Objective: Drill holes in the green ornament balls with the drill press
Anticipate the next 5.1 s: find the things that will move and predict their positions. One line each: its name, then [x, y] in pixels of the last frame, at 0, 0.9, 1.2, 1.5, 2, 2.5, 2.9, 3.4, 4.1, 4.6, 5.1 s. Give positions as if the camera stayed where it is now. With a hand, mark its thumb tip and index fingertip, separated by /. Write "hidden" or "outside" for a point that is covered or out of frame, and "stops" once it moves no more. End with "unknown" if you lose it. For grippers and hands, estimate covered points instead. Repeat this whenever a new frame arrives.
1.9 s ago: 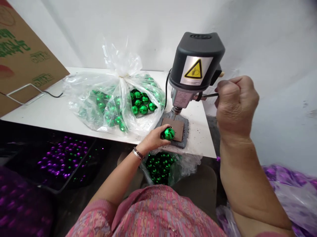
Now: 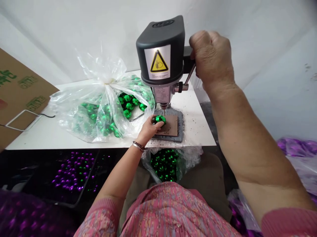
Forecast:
drill press feed lever with red knob: [193, 67] [199, 97] [196, 106] [194, 110] [195, 110] [204, 78] [205, 80] [204, 82] [193, 67] stops
shiny green ornament ball: [160, 120] [166, 121] [166, 121] [166, 121] [166, 120] [165, 150] hidden hidden hidden hidden hidden
shiny green ornament ball: hidden hidden hidden hidden hidden hidden [127, 112] [141, 116] [158, 120] [162, 119] [166, 120]
left hand: [163, 122]/[160, 117] [169, 126]/[164, 114] [169, 126]/[164, 114] [170, 126]/[165, 113] [170, 126]/[165, 114] [160, 147]/[162, 131] [128, 115]/[127, 110] [138, 113]/[143, 110] [161, 121]/[161, 118] [166, 122]/[161, 115] [169, 125]/[165, 115]
right hand: [196, 32]/[193, 51] [190, 94]/[195, 98] [186, 104]/[187, 103] [187, 108]/[186, 107] [187, 107]/[187, 107] [196, 72]/[196, 80] [194, 77]/[196, 81] [193, 78]/[196, 82] [195, 32]/[194, 52] [197, 29]/[195, 51] [198, 30]/[195, 52]

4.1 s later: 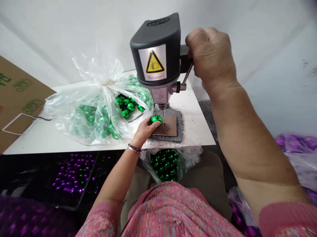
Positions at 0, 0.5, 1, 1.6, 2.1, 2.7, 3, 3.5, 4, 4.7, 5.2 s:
drill press feed lever with red knob: [191, 66] [191, 68] [191, 68] [191, 69] [203, 71] [194, 109] [193, 112] [192, 81] [202, 73] [201, 76] [191, 75]
shiny green ornament ball: [157, 120] [161, 120] [165, 120] [162, 120] [164, 120] [165, 122] [165, 121] [163, 124] [164, 159] hidden hidden
shiny green ornament ball: hidden hidden hidden hidden hidden hidden hidden hidden hidden [138, 107] [152, 127]
left hand: [160, 122]/[159, 118] [165, 123]/[160, 115] [168, 125]/[164, 115] [167, 124]/[163, 116] [168, 127]/[163, 114] [169, 127]/[164, 114] [169, 127]/[165, 115] [167, 130]/[164, 117] [162, 155]/[162, 136] [142, 106]/[138, 104] [155, 132]/[152, 122]
right hand: [191, 30]/[191, 50] [193, 27]/[192, 50] [194, 28]/[191, 51] [201, 23]/[196, 48] [188, 71]/[199, 74] [186, 107]/[186, 104] [186, 110]/[184, 106] [190, 68]/[195, 78] [193, 66]/[197, 74] [188, 71]/[192, 79] [191, 53]/[196, 66]

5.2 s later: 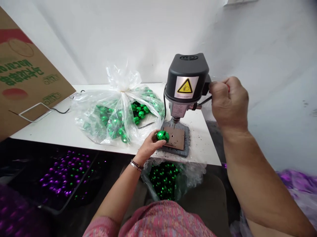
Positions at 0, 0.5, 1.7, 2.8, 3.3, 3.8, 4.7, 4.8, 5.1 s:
drill press feed lever with red knob: [211, 98] [209, 92] [211, 121] [217, 109] [220, 100] [219, 104] [209, 92] stops
shiny green ornament ball: [162, 136] [168, 131] [174, 133] [173, 133] hidden hidden hidden hidden hidden
shiny green ornament ball: hidden hidden hidden hidden hidden [144, 119] [167, 130] [168, 131] [172, 131]
left hand: [166, 141]/[163, 131] [172, 133]/[169, 128] [176, 138]/[171, 126] [176, 139]/[172, 127] [153, 138]/[156, 131] [148, 121]/[144, 116] [171, 133]/[167, 128] [172, 133]/[168, 128] [176, 137]/[172, 128]
right hand: [214, 82]/[216, 92] [214, 68]/[216, 82] [202, 117]/[203, 118] [210, 106]/[210, 111] [211, 96]/[215, 100] [210, 99]/[212, 103] [214, 69]/[217, 80] [214, 67]/[216, 80] [216, 66]/[223, 80]

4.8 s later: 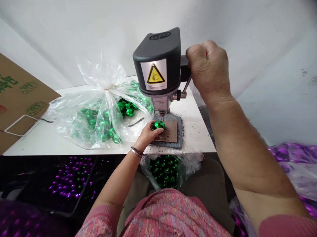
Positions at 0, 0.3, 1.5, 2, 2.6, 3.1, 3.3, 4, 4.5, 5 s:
drill press feed lever with red knob: [190, 79] [189, 81] [194, 117] [192, 121] [193, 89] [201, 84] [203, 85] [201, 88] [192, 77] [190, 77]
shiny green ornament ball: [158, 126] [163, 126] [165, 127] [165, 126] [163, 153] hidden hidden hidden hidden hidden
shiny green ornament ball: hidden hidden hidden hidden hidden hidden [134, 112] [154, 131] [157, 127] [162, 126]
left hand: [163, 128]/[159, 123] [167, 131]/[163, 121] [169, 133]/[163, 120] [169, 133]/[164, 120] [163, 164]/[166, 142] [133, 112]/[128, 108] [138, 116]/[133, 108] [157, 136]/[150, 127] [160, 131]/[157, 123] [164, 131]/[162, 122]
right hand: [192, 46]/[195, 62] [193, 44]/[202, 61] [186, 116]/[185, 114] [185, 122]/[183, 120] [195, 74]/[198, 83] [188, 82]/[193, 86] [190, 82]/[194, 87] [189, 81]/[194, 89] [193, 45]/[204, 62] [188, 42]/[197, 59]

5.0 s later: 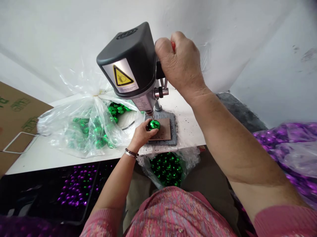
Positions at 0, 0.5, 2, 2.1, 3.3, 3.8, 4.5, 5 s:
drill press feed lever with red knob: [167, 74] [172, 67] [174, 100] [171, 77] [172, 87] [173, 88] [173, 90] [172, 76]
clear plastic bag of green balls: [92, 124] [92, 124] [92, 124] [92, 124] hidden [99, 123] [94, 128] [94, 128]
shiny green ornament ball: hidden hidden hidden hidden hidden [107, 134] [120, 138] [139, 134]
right hand: [157, 38]/[169, 54] [153, 64]/[171, 70] [163, 98]/[168, 100] [160, 77]/[169, 85] [160, 84]/[168, 85] [160, 86]/[169, 88] [161, 86]/[169, 90] [160, 69]/[170, 78]

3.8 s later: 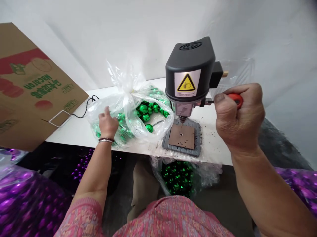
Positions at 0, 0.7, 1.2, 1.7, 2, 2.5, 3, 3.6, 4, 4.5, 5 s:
drill press feed lever with red knob: [233, 100] [233, 102] [236, 88] [219, 86] [221, 85] [221, 87] [221, 88] [234, 102] [224, 124] [220, 129] [238, 92]
shiny green ornament ball: [149, 128] [150, 134] [175, 136] [180, 130] [183, 129] [182, 130] [185, 131] [184, 131] [182, 131] [182, 132] [178, 135]
left hand: [116, 117]/[110, 107] [149, 135]/[147, 126] [173, 135]/[172, 126] [179, 136]/[176, 125] [181, 136]/[179, 124] [179, 137]/[178, 123] [184, 136]/[181, 124] [185, 137]/[181, 125] [185, 137]/[182, 126] [185, 138]/[181, 126] [179, 141]/[178, 129]
right hand: [219, 96]/[224, 99] [220, 97]/[225, 101] [223, 80]/[231, 91] [226, 53]/[230, 69] [226, 51]/[231, 69] [227, 55]/[236, 70] [225, 58]/[238, 72] [220, 96]/[230, 101] [213, 121]/[214, 120] [210, 127]/[210, 124] [228, 83]/[233, 93]

